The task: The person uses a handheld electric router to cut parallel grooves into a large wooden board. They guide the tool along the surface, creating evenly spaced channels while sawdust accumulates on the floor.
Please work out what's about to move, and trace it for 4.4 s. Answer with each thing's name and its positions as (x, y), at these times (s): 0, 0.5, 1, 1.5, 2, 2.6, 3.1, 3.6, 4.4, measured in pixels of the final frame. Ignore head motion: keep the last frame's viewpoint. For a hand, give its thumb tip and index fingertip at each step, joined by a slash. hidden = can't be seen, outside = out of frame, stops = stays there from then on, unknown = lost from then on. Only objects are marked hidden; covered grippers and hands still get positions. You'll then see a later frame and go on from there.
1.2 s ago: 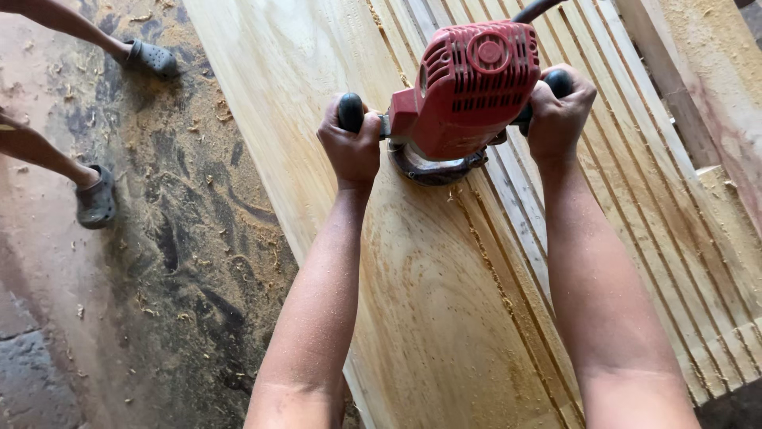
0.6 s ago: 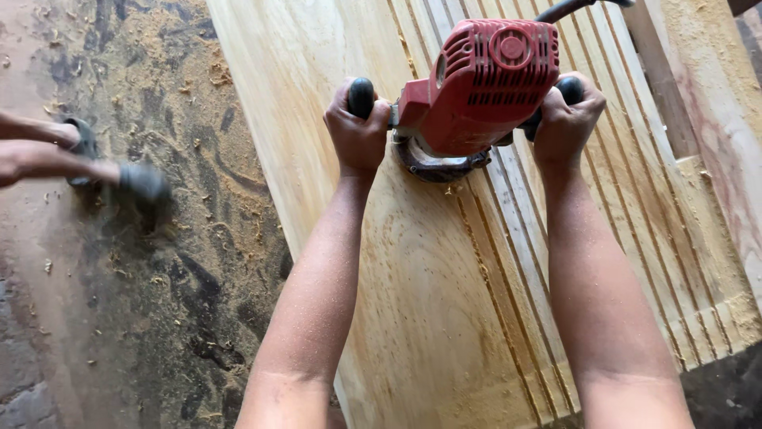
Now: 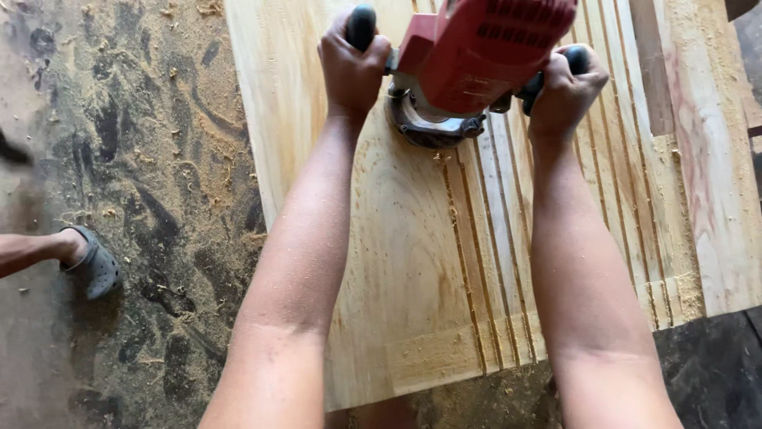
red electric router: (474, 57) (458, 81) (455, 103) (455, 129) (457, 132) (455, 134) (459, 137) (457, 140) (455, 152)
left hand: (376, 37)/(372, 40) (365, 49)/(362, 57) (361, 87)/(357, 93) (359, 117)/(354, 123) (358, 123)/(354, 127) (358, 121)/(354, 128) (359, 124)/(355, 130) (360, 133)/(357, 137) (360, 145)/(358, 150)
right hand: (555, 59)/(548, 72) (550, 74)/(543, 87) (543, 106)/(538, 116) (535, 130)/(531, 139) (538, 138)/(531, 145) (533, 140)/(528, 147) (537, 140)/(529, 147) (536, 146)/(528, 151) (530, 152)/(525, 161)

